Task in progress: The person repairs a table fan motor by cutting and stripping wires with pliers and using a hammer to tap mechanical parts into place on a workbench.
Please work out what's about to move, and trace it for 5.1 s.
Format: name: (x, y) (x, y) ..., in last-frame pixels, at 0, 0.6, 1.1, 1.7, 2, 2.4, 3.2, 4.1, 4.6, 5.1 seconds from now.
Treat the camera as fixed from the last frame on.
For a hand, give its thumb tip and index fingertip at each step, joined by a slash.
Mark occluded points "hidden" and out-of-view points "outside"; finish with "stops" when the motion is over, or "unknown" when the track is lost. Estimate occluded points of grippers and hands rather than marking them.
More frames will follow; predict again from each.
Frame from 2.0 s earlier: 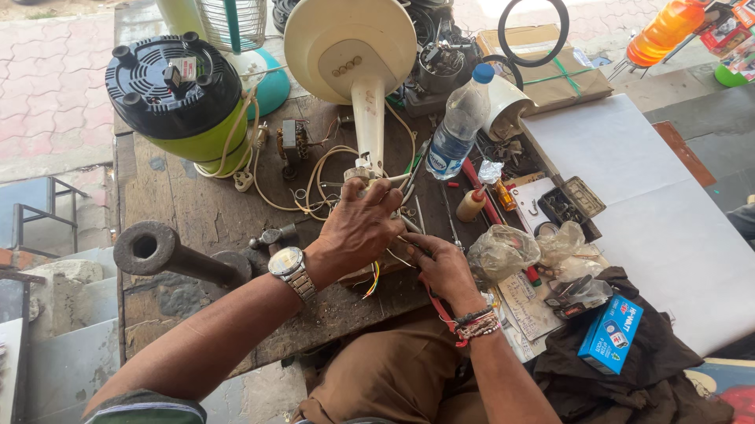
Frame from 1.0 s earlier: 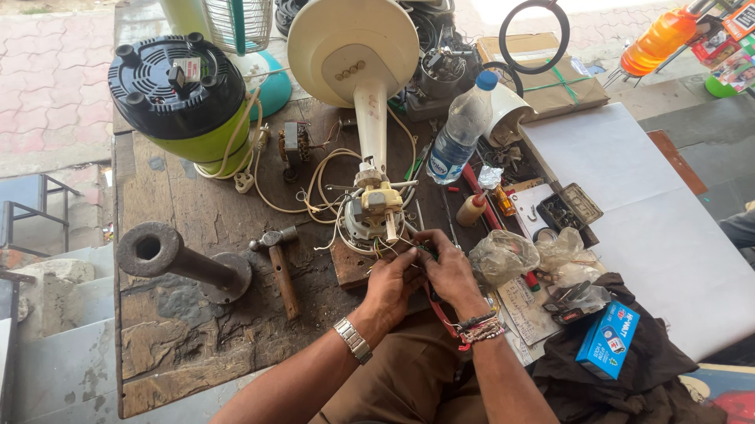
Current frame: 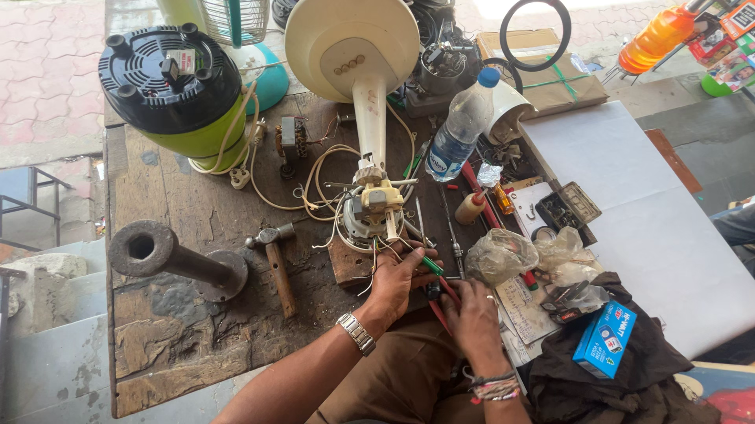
red-handled pliers: (441, 298) (465, 303) (472, 240) (430, 214) (415, 211) (395, 221) (418, 207) (397, 208) (387, 226) (472, 258)
small green-handled screwdriver: (429, 263) (428, 263) (428, 263) (429, 263) (428, 263) (427, 263) (427, 263) (425, 264) (424, 276) (423, 288)
left hand: (420, 249)/(422, 247) (419, 249)/(421, 246) (420, 249)/(422, 246) (420, 250)/(422, 245) (420, 249)/(421, 245) (420, 250)/(423, 246) (419, 249)/(422, 246) (419, 250)/(422, 249) (419, 250)/(420, 242) (424, 269)/(426, 265)
right hand: (444, 299)/(454, 281) (488, 331)/(483, 314) (529, 274)/(500, 246) (460, 228)/(470, 203) (452, 229)/(468, 196) (419, 238)/(444, 235) (461, 220)/(467, 192) (437, 247)/(455, 210) (427, 245)/(449, 246) (502, 292)/(498, 270)

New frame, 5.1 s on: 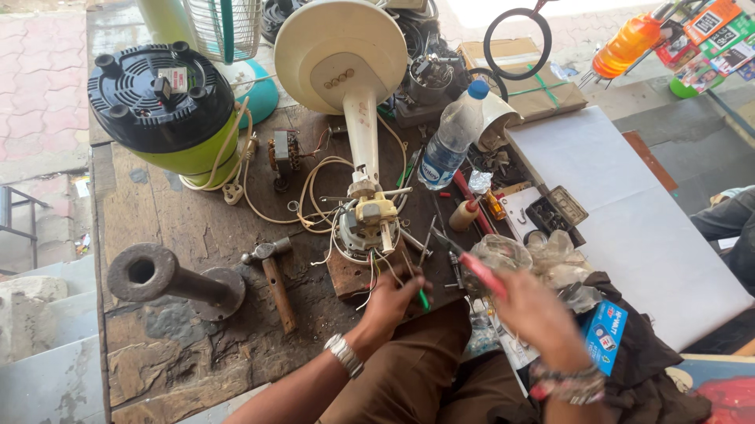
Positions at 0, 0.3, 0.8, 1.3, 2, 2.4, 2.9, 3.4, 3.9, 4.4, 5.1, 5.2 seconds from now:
red-handled pliers: (472, 264) (455, 292) (439, 283) (429, 318) stops
small green-handled screwdriver: (421, 294) (414, 336) (398, 329) (407, 307) (405, 244) (403, 247) (405, 246) (424, 276) (418, 267) (413, 262) stops
left hand: (421, 276)/(423, 272) (420, 329)/(419, 327) (404, 315)/(401, 314) (412, 317)/(411, 312) (382, 230)/(386, 203) (375, 226)/(386, 204) (373, 227)/(386, 203) (357, 239)/(316, 202) (370, 262)/(323, 216) (369, 261)/(334, 211) (371, 257)/(386, 202) (373, 255)/(388, 200)
right hand: (498, 294)/(493, 273) (457, 336)/(465, 306) (417, 329)/(432, 287) (416, 325)/(413, 302) (394, 240)/(394, 229) (391, 245)/(393, 235) (392, 240)/(393, 239) (419, 285)/(418, 269) (415, 271)/(412, 257) (410, 267)/(407, 252) (415, 265)/(409, 251) (416, 264)/(410, 250)

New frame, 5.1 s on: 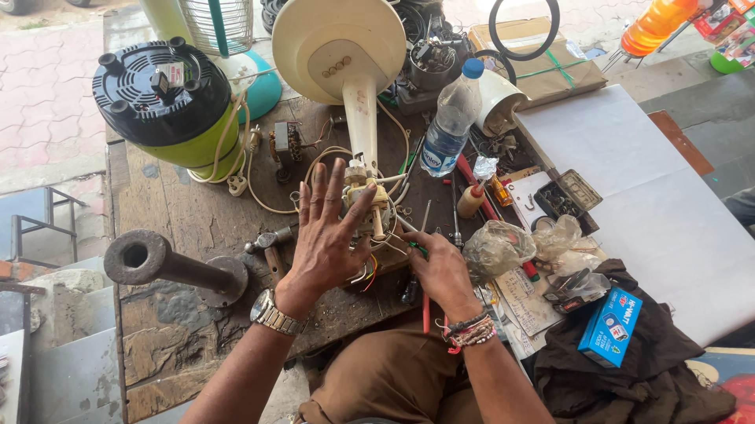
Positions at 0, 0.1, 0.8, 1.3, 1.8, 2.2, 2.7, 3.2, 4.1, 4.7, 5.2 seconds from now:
red-handled pliers: (427, 304) (427, 304) (427, 304) (427, 304) (427, 304) (427, 304) (427, 304) (427, 304) (427, 304) (433, 275) (492, 250)
left hand: (364, 243)/(375, 186) (366, 241)/(376, 184) (364, 241)/(377, 186) (413, 233)/(389, 220) (396, 237)/(392, 223) (390, 239)/(390, 222) (394, 236)/(394, 226) (405, 299)/(405, 274) (416, 241)/(423, 235) (413, 243)/(414, 240) (412, 241)/(414, 236)
right hand: (411, 251)/(406, 236) (412, 250)/(407, 236) (409, 251)/(406, 239) (409, 251)/(408, 238) (409, 251)/(407, 238) (409, 251)/(408, 238) (410, 250)/(408, 237) (411, 248)/(409, 236) (414, 251)/(415, 234) (414, 322)/(441, 288) (525, 300)/(527, 277)

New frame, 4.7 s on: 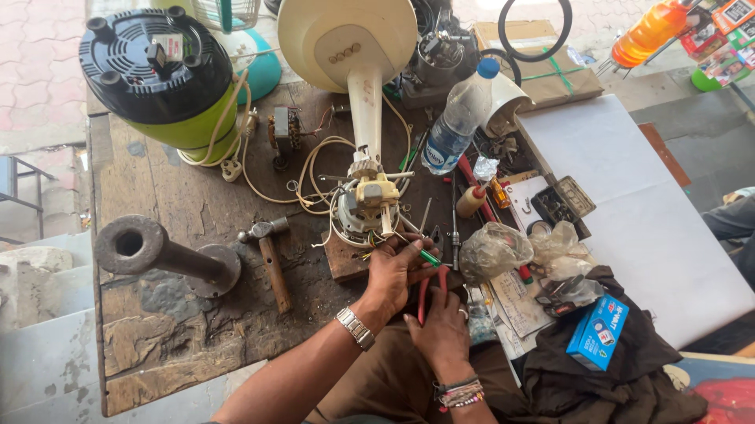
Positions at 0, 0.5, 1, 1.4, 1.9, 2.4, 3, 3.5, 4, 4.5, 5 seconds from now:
red-handled pliers: (433, 277) (497, 258) (418, 197) (394, 194) (383, 200) (396, 186) (396, 194) (394, 179) (370, 179) (360, 195) (430, 216)
right hand: (410, 321)/(438, 289) (526, 308)/(528, 285) (468, 208)/(462, 161) (449, 212)/(452, 169) (414, 237)/(439, 227) (453, 210)/(456, 177) (418, 235)/(455, 224) (464, 212)/(464, 172) (431, 227)/(441, 209) (383, 229)/(427, 229) (494, 255)/(477, 244)

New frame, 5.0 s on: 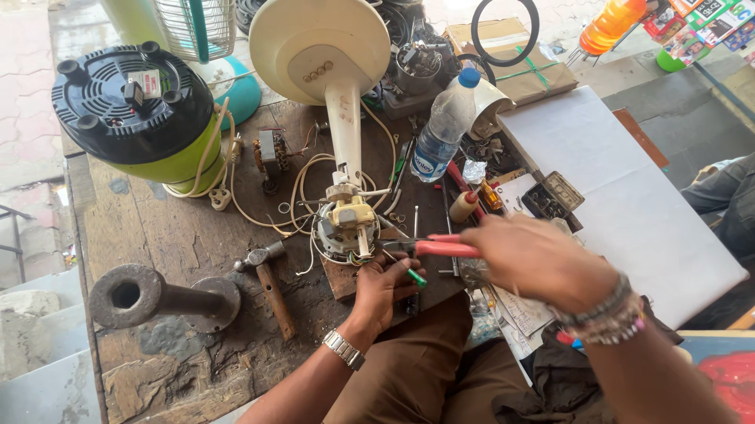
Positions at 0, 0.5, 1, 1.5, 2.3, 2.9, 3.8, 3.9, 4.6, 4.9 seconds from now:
red-handled pliers: (436, 246) (454, 282) (431, 267) (443, 269) stops
small green-handled screwdriver: (414, 276) (430, 304) (420, 288) (409, 258) (413, 265) (416, 271) (416, 271) (416, 271) hidden hidden
reddish-brown block with holes: (350, 274) (350, 274) (350, 274) (350, 274) (350, 274) (350, 274) (350, 274) (350, 274) (365, 271) (350, 295)
left hand: (406, 261)/(408, 257) (440, 282)/(427, 274) (420, 299)/(417, 270) (359, 263)/(331, 209) (359, 264)/(349, 198) (353, 267)/(303, 188) (360, 252)/(317, 180) (355, 242)/(302, 176) (364, 216)/(348, 160) (378, 129)/(354, 80)
right hand: (493, 264)/(475, 253) (446, 310)/(458, 282) (419, 298)/(424, 266) (407, 269)/(411, 253) (368, 254)/(368, 240) (397, 305)/(402, 289) (384, 307)/(390, 285) (388, 283)/(408, 229) (387, 289)/(384, 222) (375, 309)/(373, 241)

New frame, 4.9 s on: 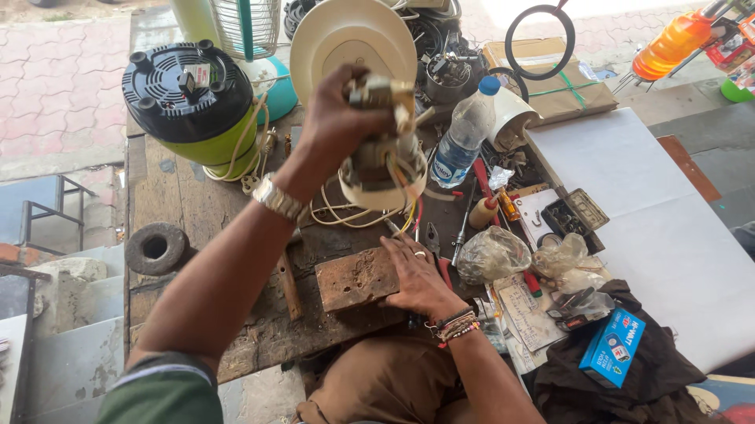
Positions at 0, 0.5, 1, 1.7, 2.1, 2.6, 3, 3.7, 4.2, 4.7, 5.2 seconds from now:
cream table fan with exposed motor: (372, 118) (362, 98) (358, 141) (373, 146) (373, 145) (379, 135) (374, 135) (377, 140) (376, 141) (368, 145) (366, 147)
red-handled pliers: (438, 254) (438, 254) (438, 254) (438, 254) (438, 254) (438, 254) (438, 254) (438, 254) (438, 254) (438, 254) (418, 257)
left hand: (393, 125)/(377, 80) outside (402, 22)/(406, 47) unknown
right hand: (383, 302)/(388, 236) (394, 244)/(415, 195) (360, 205)/(385, 158) (357, 162)/(367, 142) (356, 161)/(366, 145) (394, 166)/(412, 134) (425, 130)/(466, 61) (441, 143)/(473, 58) (437, 144)/(469, 64) (439, 289)/(463, 263) (424, 311)/(440, 290)

